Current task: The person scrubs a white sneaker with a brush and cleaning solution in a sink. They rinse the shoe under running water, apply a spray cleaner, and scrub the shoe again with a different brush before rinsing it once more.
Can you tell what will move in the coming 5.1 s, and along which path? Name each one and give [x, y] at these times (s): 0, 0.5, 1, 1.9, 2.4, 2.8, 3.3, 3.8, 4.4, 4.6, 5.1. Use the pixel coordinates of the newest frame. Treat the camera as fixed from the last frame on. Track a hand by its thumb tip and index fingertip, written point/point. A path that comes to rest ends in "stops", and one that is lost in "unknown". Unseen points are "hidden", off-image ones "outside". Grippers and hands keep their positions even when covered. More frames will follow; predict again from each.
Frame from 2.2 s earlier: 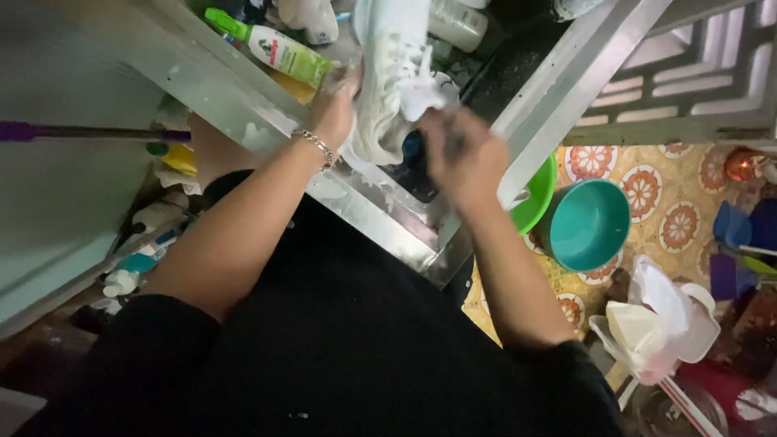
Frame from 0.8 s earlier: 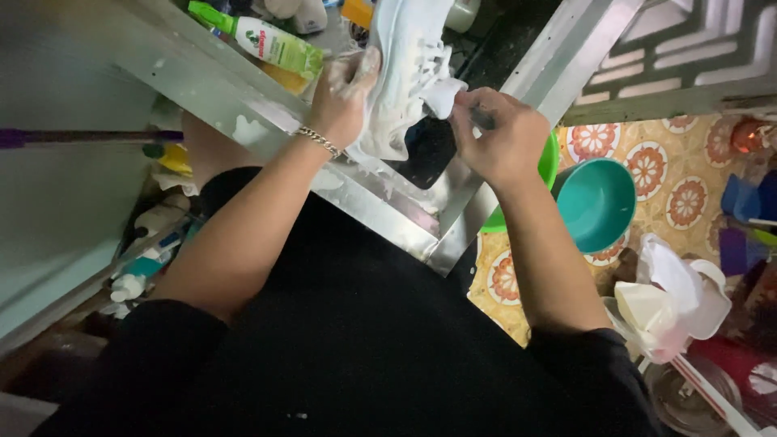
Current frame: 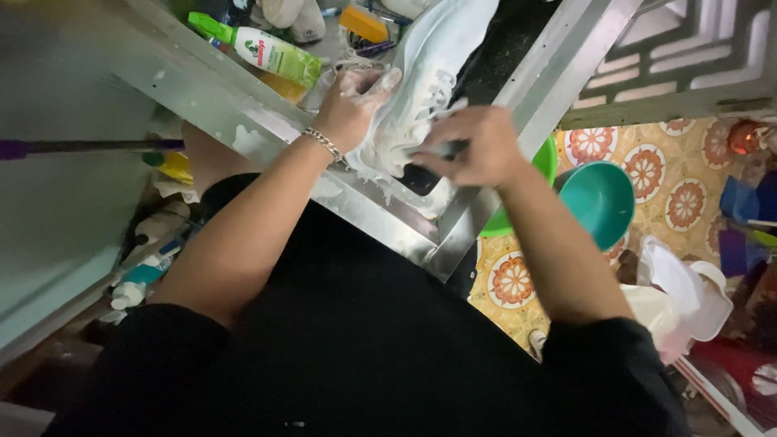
white lace-up sneaker: [425, 79] [428, 79] [400, 77] [456, 119] [461, 128] [465, 137] [458, 135] [455, 117] [457, 122] [454, 110] [457, 135]
white scrub brush: [443, 151] [469, 150] [431, 171] [440, 203] [426, 206] [419, 216] [414, 210] [424, 211] [419, 204] [456, 192] [427, 212]
left hand: [385, 103]/[401, 83] [398, 84]/[392, 83] [371, 84]/[376, 91] [418, 128]/[408, 116] [423, 137]/[403, 109] [431, 134]/[426, 98] [433, 122]/[421, 90] [420, 127]/[396, 108] [428, 114]/[408, 115] [425, 110]/[387, 140] [432, 129]/[405, 130]
right hand: [411, 155]/[424, 158] [448, 148]/[455, 152] [430, 145]/[420, 157] [419, 197]/[443, 212] [413, 200]/[418, 200] [422, 220]/[419, 201] [414, 206]/[424, 204] [437, 184]/[413, 192] [427, 187]/[435, 207] [459, 164]/[458, 185] [440, 194]/[406, 194]

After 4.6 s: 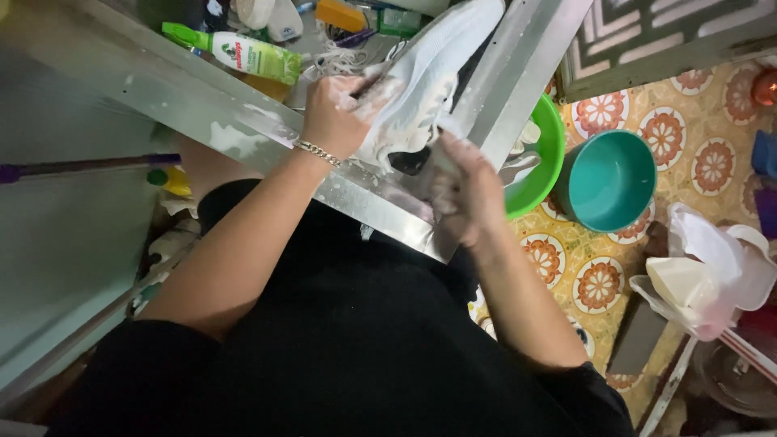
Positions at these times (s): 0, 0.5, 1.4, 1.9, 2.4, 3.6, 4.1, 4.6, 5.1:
white lace-up sneaker: [431, 79] [439, 107] [423, 97] [424, 126] [430, 121] [425, 101] [416, 99] [411, 88] [423, 109]
white scrub brush: [443, 164] [419, 191] [440, 167] [447, 158] [419, 179] [394, 182] [387, 179] [389, 179] [497, 92]
left hand: [401, 83]/[367, 121] [410, 101]/[387, 110] [388, 88]/[375, 89] [402, 111]/[392, 115] [399, 117]/[384, 91] [389, 94]/[367, 82] [379, 86]/[359, 84] [371, 71]/[356, 77] [385, 99]/[394, 111]
right hand: [442, 135]/[444, 157] [430, 170]/[395, 176] [425, 155]/[430, 168] [426, 164]/[438, 158] [390, 181]/[399, 162] [405, 198]/[398, 177] [386, 170]/[379, 170] [405, 200]/[402, 172] [483, 107]/[428, 105]

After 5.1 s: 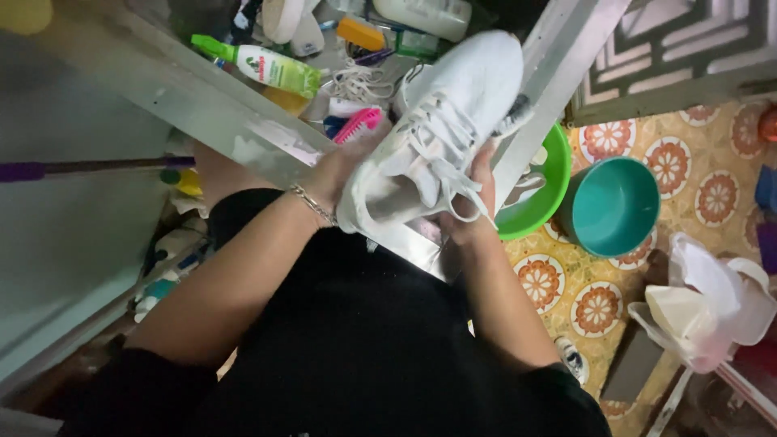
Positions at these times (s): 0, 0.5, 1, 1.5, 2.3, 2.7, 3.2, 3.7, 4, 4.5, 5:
white lace-up sneaker: [435, 134] [433, 139] [409, 139] [260, 126] [253, 133] [248, 140] [302, 163] [319, 166] [316, 168] [298, 163] [318, 173]
white scrub brush: [507, 121] [463, 101] [422, 82] [382, 64] [355, 108] stops
black long-handled brush: hidden hidden hidden hidden hidden [354, 140] [443, 96] [439, 77] [422, 133] [357, 165] [364, 177]
pink scrub brush: [359, 126] [359, 126] [359, 126] [359, 126] [359, 126] [332, 103] [337, 61] stops
left hand: [400, 125]/[407, 135] [359, 162]/[373, 155] [360, 205]/[363, 173] [264, 153]/[224, 128] [252, 150]/[243, 158] [256, 130]/[243, 154] [304, 155]/[291, 180] [322, 163]/[313, 183] [327, 160]/[315, 184] [346, 231]/[287, 151] [334, 199]/[324, 153]
right hand: [493, 134]/[439, 127] [464, 167]/[451, 139] [426, 154]/[420, 135] [376, 69]/[380, 79] [378, 141]/[379, 143] [371, 152]/[375, 140] [471, 104]/[476, 101] [472, 92]/[452, 71] [479, 152]/[457, 134] [400, 182]/[405, 179] [414, 197]/[414, 190]

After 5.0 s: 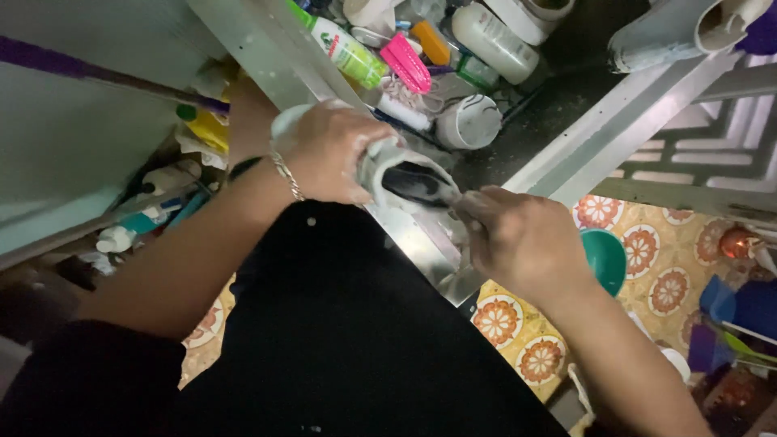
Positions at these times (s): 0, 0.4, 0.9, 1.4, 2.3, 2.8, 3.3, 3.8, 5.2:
white lace-up sneaker: [374, 168] [372, 163] [371, 164] [365, 161] [379, 161] [380, 139] [377, 148] [349, 139] [370, 154]
black long-handled brush: [425, 188] [425, 187] [413, 179] [393, 182] [436, 185] [434, 155] [432, 167] [380, 158] [431, 181]
left hand: [379, 197]/[388, 151] [375, 193]/[391, 145] [374, 187]/[392, 138] [377, 191]/[388, 144] [386, 194]/[394, 142] [358, 178]/[372, 89] [352, 183]/[376, 91] [348, 183]/[359, 100] [350, 184]/[365, 111]
right hand: [469, 223]/[467, 215] [470, 232]/[477, 225] [458, 223]/[459, 218] [401, 195]/[403, 192] [468, 210]/[460, 205] [432, 157]/[443, 170] [421, 190]/[430, 184] [381, 177]/[388, 181] [417, 189]/[423, 196]

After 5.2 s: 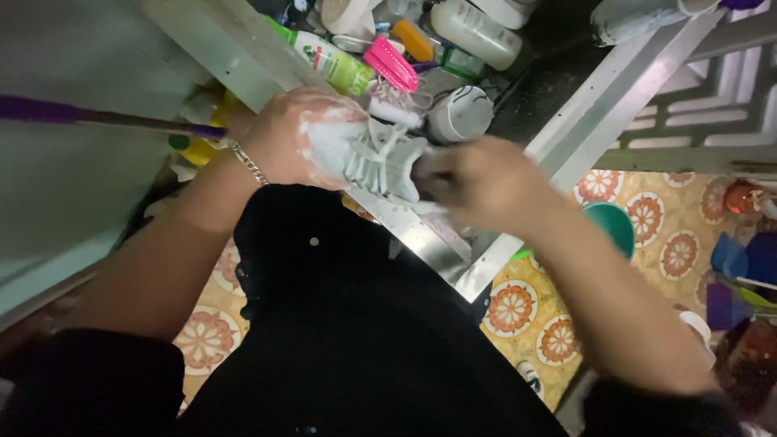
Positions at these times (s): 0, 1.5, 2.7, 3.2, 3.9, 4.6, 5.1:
white lace-up sneaker: [370, 158] [384, 172] [363, 135] [392, 146] [407, 200] [414, 206] [415, 153]
black long-handled brush: [435, 177] [492, 196] [457, 97] [489, 90] [481, 147] [451, 165] [476, 111]
left hand: [354, 190]/[360, 116] [356, 200]/[372, 129] [342, 169]/[311, 121] [402, 184]/[395, 164] [456, 180]/[442, 160] [456, 179]/[451, 156] [432, 128]/[410, 95]
right hand: [423, 187]/[429, 193] [561, 238]/[541, 230] [453, 122]/[438, 127] [454, 129]/[458, 136] [490, 177]/[488, 170] [464, 189]/[462, 192] [488, 135]/[490, 106]

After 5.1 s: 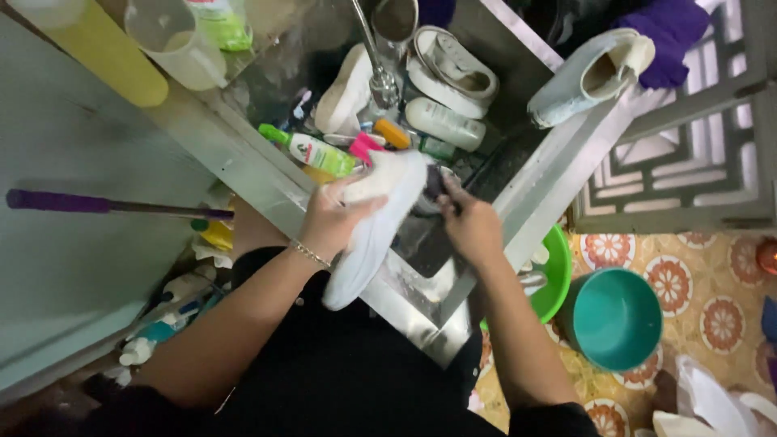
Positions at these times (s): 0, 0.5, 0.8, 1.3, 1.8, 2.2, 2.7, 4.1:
white lace-up sneaker: [374, 225] [395, 174] [426, 170] [411, 179] [388, 188] [394, 179] [395, 181] [399, 151]
black long-handled brush: [437, 188] [389, 193] [361, 196] [361, 196] hidden hidden hidden hidden
flexible chrome faucet: [384, 85] [384, 85] [384, 85] [384, 85] [402, 88] [393, 82] [398, 87] [398, 87]
left hand: [385, 204]/[370, 179] [383, 128]/[360, 136] [340, 29]/outside [344, 37]/outside [392, 67]/[410, 74] [384, 81]/[382, 63] [376, 165]/[365, 137] [390, 103]/[400, 118]
right hand: [447, 207]/[446, 183] [373, 201]/[416, 150] [443, 150]/[459, 152] [418, 150]/[429, 143] [397, 137]/[419, 150] [407, 145]/[407, 146] [402, 148]/[402, 145] [425, 127]/[414, 117]

